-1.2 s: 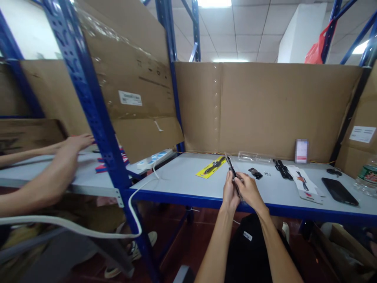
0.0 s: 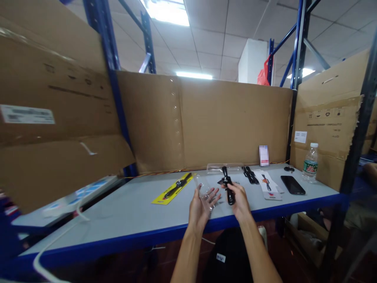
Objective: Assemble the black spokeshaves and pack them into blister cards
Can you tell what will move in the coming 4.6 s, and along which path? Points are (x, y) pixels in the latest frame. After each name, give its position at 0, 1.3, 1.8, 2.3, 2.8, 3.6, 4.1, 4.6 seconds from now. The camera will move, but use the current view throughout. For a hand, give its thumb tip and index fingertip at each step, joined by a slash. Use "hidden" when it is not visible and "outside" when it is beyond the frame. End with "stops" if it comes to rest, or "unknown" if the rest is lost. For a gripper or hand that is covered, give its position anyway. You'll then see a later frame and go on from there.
black spokeshave: (227, 184) (249, 186) (247, 186) (247, 186) (245, 186) (244, 186) (241, 187) (237, 185)
clear plastic blister shell: (206, 193) (219, 170) (223, 170) (224, 172) (224, 172) (224, 167) stops
left hand: (198, 187)/(203, 183) (217, 172)/(218, 170) (219, 167)/(220, 168) (223, 176)/(227, 173) (223, 171)/(227, 169) (223, 166)/(225, 160) (219, 169)/(220, 166) (233, 188)/(236, 189)
right hand: (226, 184)/(225, 184) (248, 186)/(246, 184) (246, 185)/(244, 184) (245, 186)/(243, 183) (244, 187)/(242, 184) (243, 187)/(240, 185) (240, 189)/(238, 186) (235, 186)/(237, 179)

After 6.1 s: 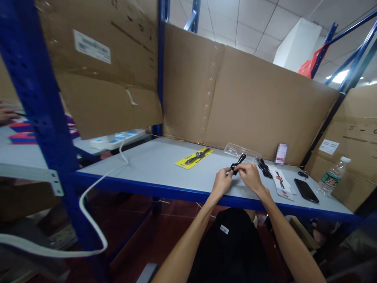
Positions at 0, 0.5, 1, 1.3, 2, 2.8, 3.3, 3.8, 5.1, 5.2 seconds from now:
right hand: (241, 169)/(232, 169) (241, 169)/(232, 168) (240, 170)/(230, 168) (241, 170)/(231, 167) (234, 168)/(233, 168) (235, 169)/(232, 166) (237, 171)/(231, 169) (235, 167)/(231, 168) stops

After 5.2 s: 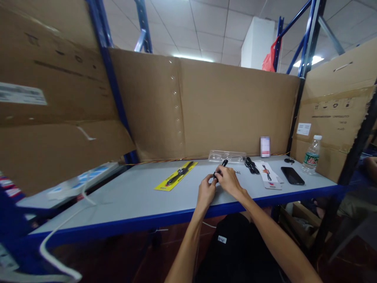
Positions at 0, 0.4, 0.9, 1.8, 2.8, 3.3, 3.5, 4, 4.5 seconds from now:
black spokeshave: (217, 175) (217, 176) (217, 175) (217, 175) (220, 174) (224, 177) (224, 180) (210, 171) (207, 174)
small black cap plate and blade: hidden hidden hidden (216, 175) (219, 176) (223, 177) (223, 179) (233, 154) (226, 172)
left hand: (216, 179)/(217, 178) (216, 180)/(217, 178) (217, 179)/(218, 177) (216, 179)/(218, 176) (218, 178)/(218, 178) (222, 181)/(221, 186) (224, 181)/(221, 188) (212, 176)/(212, 179) (209, 179)/(206, 178)
right hand: (215, 174)/(214, 174) (218, 176)/(213, 172) (219, 177)/(215, 177) (221, 170)/(219, 167) (221, 178)/(222, 180) (226, 172)/(223, 168) (223, 179)/(221, 178) (231, 152)/(234, 154) (226, 169)/(224, 170)

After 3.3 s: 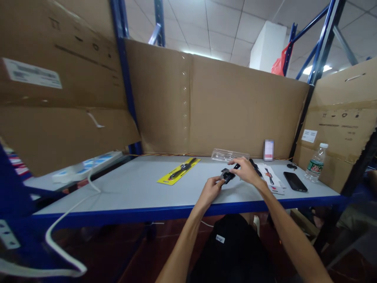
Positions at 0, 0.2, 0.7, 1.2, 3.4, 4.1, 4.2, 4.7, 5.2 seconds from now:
black spokeshave: (228, 176) (228, 178) (215, 168) (211, 171) (248, 165) stops
small black cap plate and blade: (227, 176) (228, 178) (240, 153) (229, 171) stops
left hand: (225, 179)/(224, 185) (228, 180)/(224, 186) (216, 174)/(216, 177) (213, 176)/(210, 175) (223, 174)/(224, 177) (194, 167)/(188, 164) (192, 169)/(186, 167) (190, 167)/(180, 165) (192, 169)/(185, 167)
right hand: (231, 171)/(227, 167) (227, 178)/(225, 176) (237, 152)/(239, 154) (229, 168)/(228, 169) (247, 172)/(252, 169) (252, 179)/(254, 191) stops

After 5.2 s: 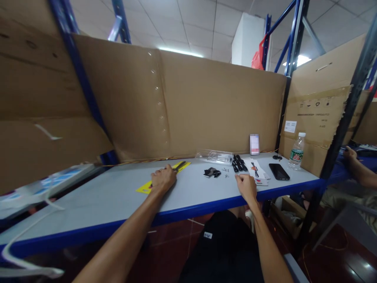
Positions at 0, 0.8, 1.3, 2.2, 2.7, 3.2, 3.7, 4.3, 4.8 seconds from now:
clear plastic blister shell: (214, 157) (214, 155) (206, 155) (203, 157) stops
clear plastic blister shell: hidden (215, 158) (207, 158) hidden hidden hidden hidden hidden hidden
yellow and white backing card: (164, 178) (164, 178) (164, 178) (156, 173) (163, 167) (182, 216) (183, 229) (175, 228) (204, 261)
black spokeshave: (173, 171) (173, 171) (173, 171) (163, 165) hidden hidden hidden hidden (146, 213)
clear plastic blister shell: hidden hidden hidden (161, 167) hidden hidden hidden hidden (144, 211)
right hand: (237, 175)/(238, 186) (231, 154)/(235, 157) (224, 147)/(224, 155) (241, 164)/(239, 177) (239, 164)/(240, 177) (194, 244)/(189, 255) (194, 262)/(192, 265) (211, 249)/(190, 254) outside

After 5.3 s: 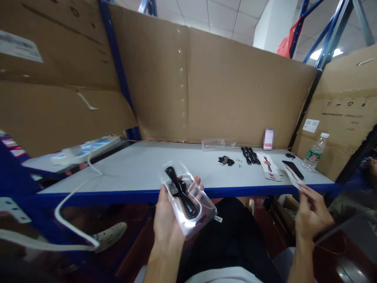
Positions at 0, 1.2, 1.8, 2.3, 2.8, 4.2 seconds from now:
black spokeshave: (180, 191) (222, 199) (238, 201) (248, 216) (261, 216) (250, 242)
clear plastic blister shell: (186, 200) (226, 207) (241, 208) (219, 219) hidden (182, 153)
left hand: (168, 184)/(184, 177) (220, 199)/(227, 194) (243, 207)/(235, 190) (224, 189)/(225, 184) unknown

